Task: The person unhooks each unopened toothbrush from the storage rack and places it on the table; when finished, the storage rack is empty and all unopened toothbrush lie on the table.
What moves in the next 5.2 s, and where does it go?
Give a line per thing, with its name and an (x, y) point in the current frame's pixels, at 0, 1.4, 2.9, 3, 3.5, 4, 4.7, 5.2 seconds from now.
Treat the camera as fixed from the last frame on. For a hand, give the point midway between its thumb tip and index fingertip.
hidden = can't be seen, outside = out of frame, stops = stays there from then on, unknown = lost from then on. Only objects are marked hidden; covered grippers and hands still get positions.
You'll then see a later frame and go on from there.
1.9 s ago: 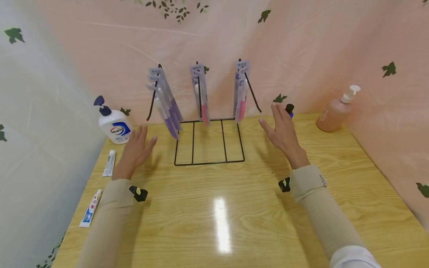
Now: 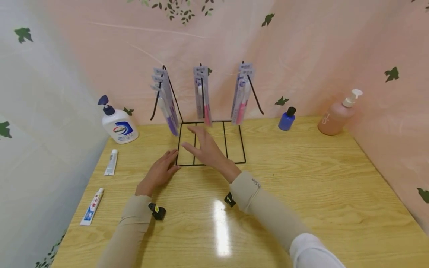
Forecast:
packaged purple toothbrush: (166, 111) (165, 111) (168, 122) (170, 123) (179, 128) (192, 134) (228, 147) (261, 149)
right hand: (186, 135) (170, 124) (175, 133) (177, 133) (184, 136) (198, 142) (236, 154) (265, 154)

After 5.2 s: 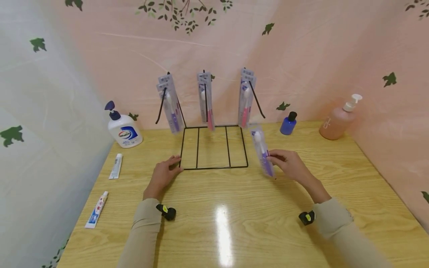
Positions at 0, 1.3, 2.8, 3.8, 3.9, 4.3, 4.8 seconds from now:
packaged purple toothbrush: (263, 152) (281, 160) (282, 163) stops
right hand: (267, 157) (284, 160) (213, 139) (180, 118) (179, 116) (175, 116) (172, 120)

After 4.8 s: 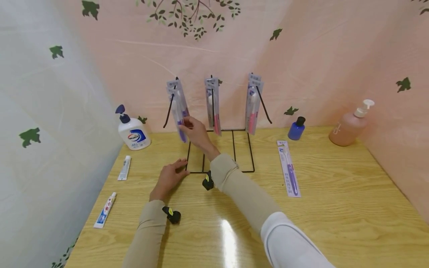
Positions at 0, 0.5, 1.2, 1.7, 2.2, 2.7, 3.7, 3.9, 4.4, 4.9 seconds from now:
packaged purple toothbrush: (178, 115) (177, 119) (181, 126) (182, 135) (182, 143) (181, 147) (228, 161) (242, 161) (283, 158) (309, 153)
right hand: (180, 124) (180, 127) (185, 132) (188, 142) (189, 152) (190, 155) (235, 168) (249, 168) (285, 166) (308, 157)

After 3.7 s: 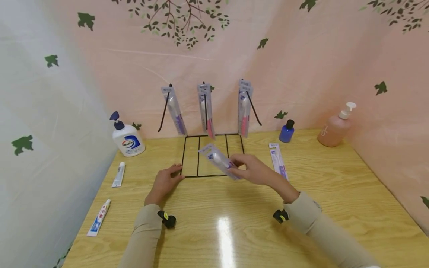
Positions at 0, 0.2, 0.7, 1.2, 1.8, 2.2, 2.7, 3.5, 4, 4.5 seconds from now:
packaged purple toothbrush: (221, 162) (234, 161) (272, 158) (297, 153) (298, 166) (298, 168) stops
right hand: (228, 170) (241, 169) (276, 166) (297, 158) (298, 165) (297, 164) (299, 165) (290, 157) (244, 148) (209, 143)

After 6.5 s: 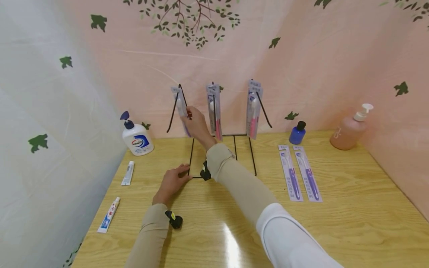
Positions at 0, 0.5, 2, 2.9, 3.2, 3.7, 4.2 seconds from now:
packaged purple toothbrush: (181, 111) (180, 116) (179, 134) (180, 148) (180, 150) (190, 153) (210, 159)
right hand: (182, 113) (183, 116) (181, 133) (183, 148) (184, 150) (194, 154) (213, 160)

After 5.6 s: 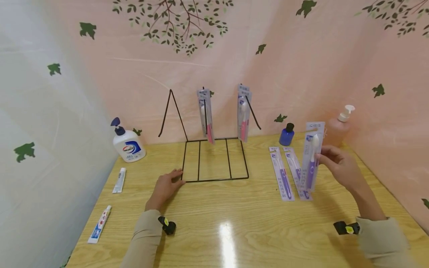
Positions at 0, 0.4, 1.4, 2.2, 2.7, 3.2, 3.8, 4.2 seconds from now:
packaged purple toothbrush: (311, 156) (322, 163) (313, 172) (313, 174) (312, 178) stops
right hand: (315, 155) (326, 155) (312, 161) (314, 163) (309, 158) (272, 146) (230, 142) (218, 134)

